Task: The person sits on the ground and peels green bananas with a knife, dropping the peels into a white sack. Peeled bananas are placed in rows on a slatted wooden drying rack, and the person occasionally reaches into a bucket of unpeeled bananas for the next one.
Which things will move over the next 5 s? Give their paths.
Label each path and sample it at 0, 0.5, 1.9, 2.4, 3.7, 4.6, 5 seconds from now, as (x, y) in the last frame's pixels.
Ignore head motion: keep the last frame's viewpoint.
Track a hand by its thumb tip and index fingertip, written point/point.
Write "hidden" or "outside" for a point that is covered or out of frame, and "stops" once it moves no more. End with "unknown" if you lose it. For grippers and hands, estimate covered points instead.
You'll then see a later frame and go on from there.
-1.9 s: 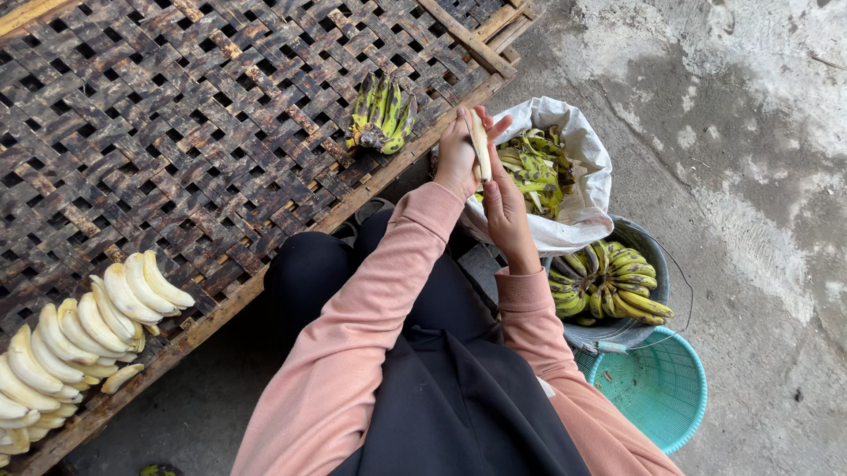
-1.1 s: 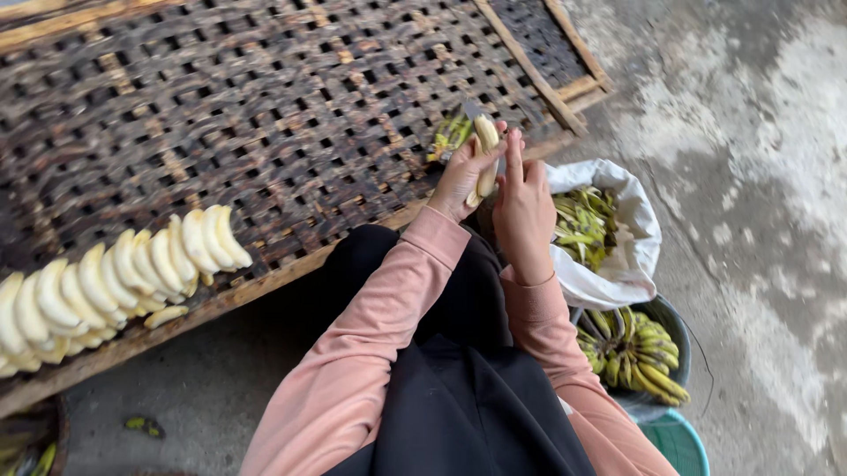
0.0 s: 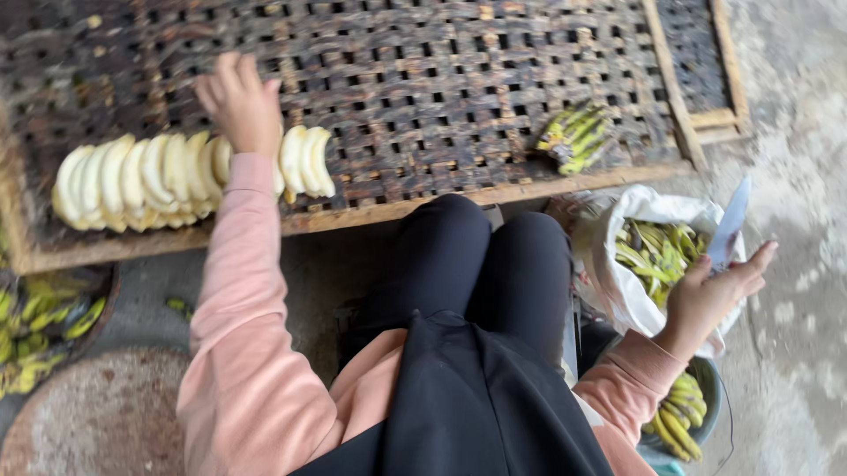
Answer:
kitchen knife: (727, 233) (743, 300) (725, 225) (744, 218) (677, 231) (692, 305) (751, 279)
small banana: hidden hidden (705, 237) (706, 247) (647, 191) (668, 236) (668, 255)
left hand: (278, 80)/(250, 54) (544, 163)/(594, 162) (693, 246)/(715, 217) (686, 235)/(713, 218) (673, 207)/(652, 170) (677, 241)/(683, 241) (673, 252)/(694, 256)
right hand: (704, 270)/(773, 251) (716, 325)/(790, 327) (705, 256)/(751, 239) (725, 240)/(735, 242) (662, 260)/(706, 238) (711, 272)/(712, 253) (752, 278)/(757, 266)

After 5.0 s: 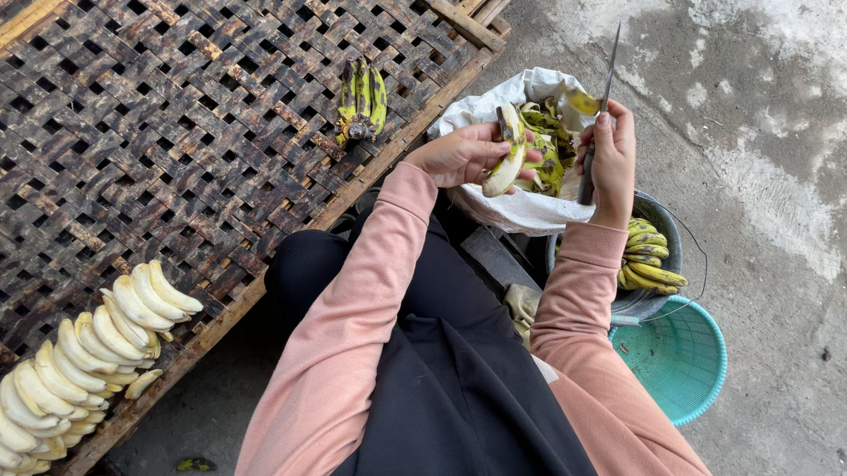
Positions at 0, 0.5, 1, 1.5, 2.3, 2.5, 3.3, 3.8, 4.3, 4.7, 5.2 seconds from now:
kitchen knife: (602, 112) (561, 99) (553, 96) (561, 79) (551, 96) (561, 99) (564, 94) (593, 138) (610, 126) (606, 114) (601, 98)
small banana: (508, 149) (515, 127) (516, 123) (521, 122) (507, 117) (513, 118) (522, 120) (560, 137) (522, 115) (507, 108) (526, 122)
left hand: (506, 146)/(532, 133) (516, 126)/(523, 108) (518, 119)/(522, 101) (517, 117)/(528, 104) (495, 98)/(509, 94) (487, 99)/(505, 93) (479, 93)/(502, 103) (534, 141)/(524, 136) (520, 128)/(524, 106) (500, 116)/(509, 101) (515, 126)/(530, 116)
right hand: (600, 113)/(601, 97) (532, 121)/(538, 110) (538, 107)/(535, 107) (542, 112)/(535, 114) (532, 110)/(518, 116) (543, 112)/(528, 117) (544, 121)/(542, 129) (579, 141)/(577, 146) (588, 131)/(581, 137) (579, 141)/(579, 145) (569, 117)/(572, 114)

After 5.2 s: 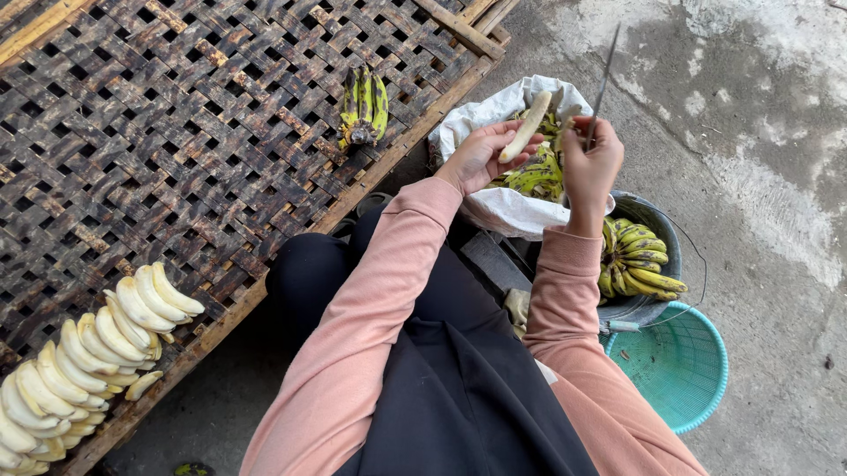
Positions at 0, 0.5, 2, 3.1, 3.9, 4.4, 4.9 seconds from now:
kitchen knife: (598, 103) (591, 89) (564, 142) (495, 132) (462, 156) (467, 145) (455, 121)
small banana: (525, 127) (529, 127) (468, 86) (487, 136) (462, 130) (473, 136) (473, 137)
left hand: (515, 131)/(529, 121) (525, 130)/(530, 110) (473, 101)/(458, 81) (466, 100)/(491, 96) (429, 92)/(452, 90) (444, 96)/(467, 100) (461, 110)/(471, 106)
right hand: (567, 122)/(571, 119) (559, 106)/(560, 112) (562, 170)/(566, 163) (478, 174)/(503, 131) (483, 186)/(478, 150) (487, 173)/(483, 138) (482, 157)/(478, 123)

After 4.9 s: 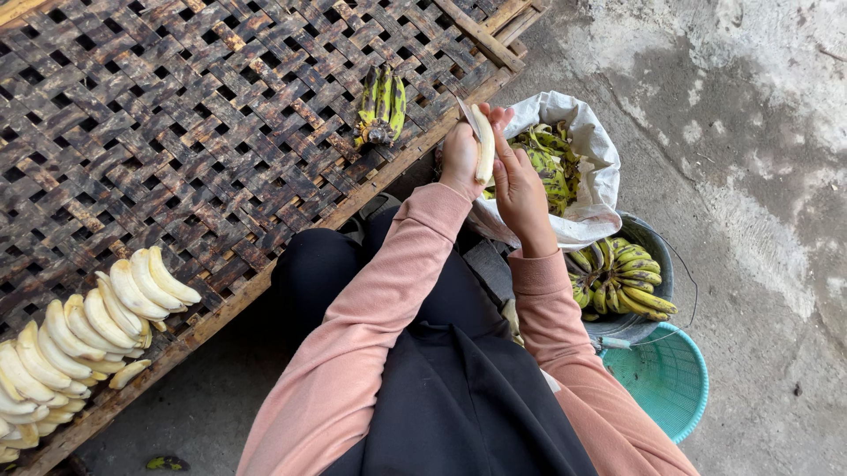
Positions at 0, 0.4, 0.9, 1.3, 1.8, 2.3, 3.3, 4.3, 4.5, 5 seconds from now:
kitchen knife: (471, 124) (398, 87) (391, 48) (522, 97) (598, 149) (618, 172) (612, 180) (586, 132) (559, 116) (558, 179)
small bunch of green bananas: (381, 107) (381, 107) (381, 107) (381, 107) (382, 90) (377, 93) hidden hidden hidden hidden
small banana: (484, 143) (422, 127) (108, 192) hidden hidden hidden hidden hidden hidden hidden
small banana: hidden hidden hidden hidden hidden hidden hidden (548, 85) (551, 114) (560, 122)
black-spotted green banana: hidden hidden hidden hidden hidden hidden (365, 121) (383, 134) stops
left hand: (474, 115)/(485, 112) (397, 90)/(426, 72) (118, 178)/(110, 170) (33, 288)/outside (408, 113)/(410, 98) (368, 103)/(369, 99) (444, 80)/(429, 61) (550, 102)/(548, 70) (547, 125)/(546, 89) (544, 124)/(560, 99)
right hand: (494, 162)/(494, 128) (444, 137)/(436, 87) (418, 86)/(418, 35) (531, 134)/(551, 87) (593, 181)/(634, 142) (610, 204)/(652, 170) (604, 211)/(647, 181) (581, 160)/(625, 118) (559, 150)/(600, 108) (577, 131)/(575, 119)

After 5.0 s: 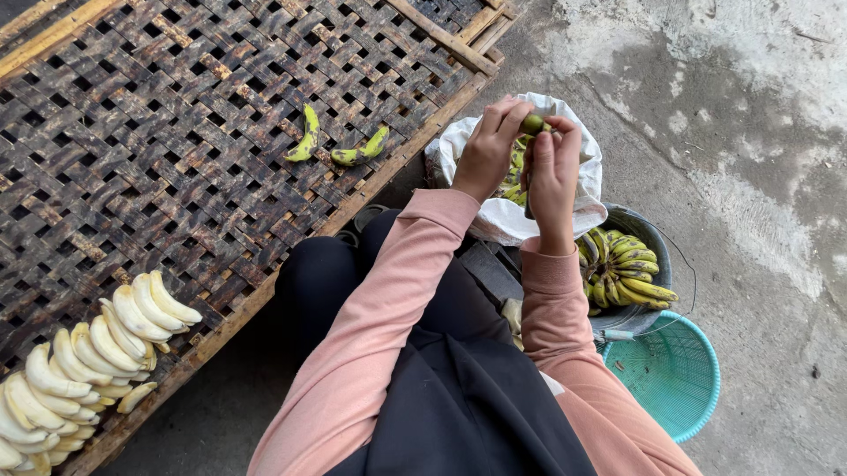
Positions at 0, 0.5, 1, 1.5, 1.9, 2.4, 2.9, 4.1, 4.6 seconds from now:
kitchen knife: (532, 178) (552, 157) (535, 208) (489, 140) (583, 131) (564, 141) (563, 99) (508, 124) (553, 117)
small banana: (531, 124) (494, 102) (467, 104) (478, 102) (514, 146) (513, 140) (523, 139) (488, 124) (519, 131)
left hand: (515, 128)/(527, 103) (500, 106)/(499, 79) (473, 101)/(458, 86) (488, 105)/(479, 86) (510, 147)/(526, 123) (516, 136)/(523, 124) (512, 135)/(519, 127) (472, 123)/(476, 126) (519, 134)/(509, 128)
right hand: (545, 132)/(543, 120) (569, 146)/(544, 150) (538, 171)/(560, 135) (503, 169)/(506, 130) (587, 137)/(588, 109) (553, 143)/(570, 128) (545, 121)/(540, 125) (501, 143)/(505, 139) (534, 135)/(529, 141)

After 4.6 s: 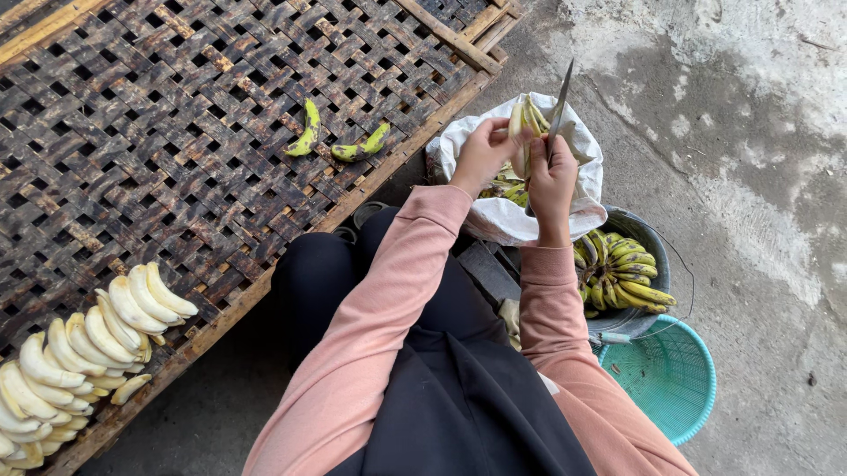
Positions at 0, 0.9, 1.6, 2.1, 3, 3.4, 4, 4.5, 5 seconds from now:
kitchen knife: (556, 119) (586, 136) (456, 161) (459, 164) (460, 135) (454, 112) (457, 82) (523, 128) (561, 153)
small banana: (521, 132) (527, 144) (456, 130) (457, 139) (466, 140) (466, 139) (162, 156) hidden hidden
left hand: (521, 135)/(511, 128) (483, 113)/(510, 127) (433, 93)/(453, 84) (429, 92)/(449, 87) (449, 103)/(463, 107) (443, 101)/(475, 94) (169, 133)/(154, 140) (59, 270)/outside (325, 106)/(307, 97)
right hand: (536, 136)/(531, 142) (552, 145)/(561, 138) (474, 194)/(476, 154) (473, 193)/(473, 156) (474, 164)/(475, 129) (474, 155)/(473, 118) (473, 130)/(482, 78) (525, 164)/(548, 120) (557, 186)/(590, 150)

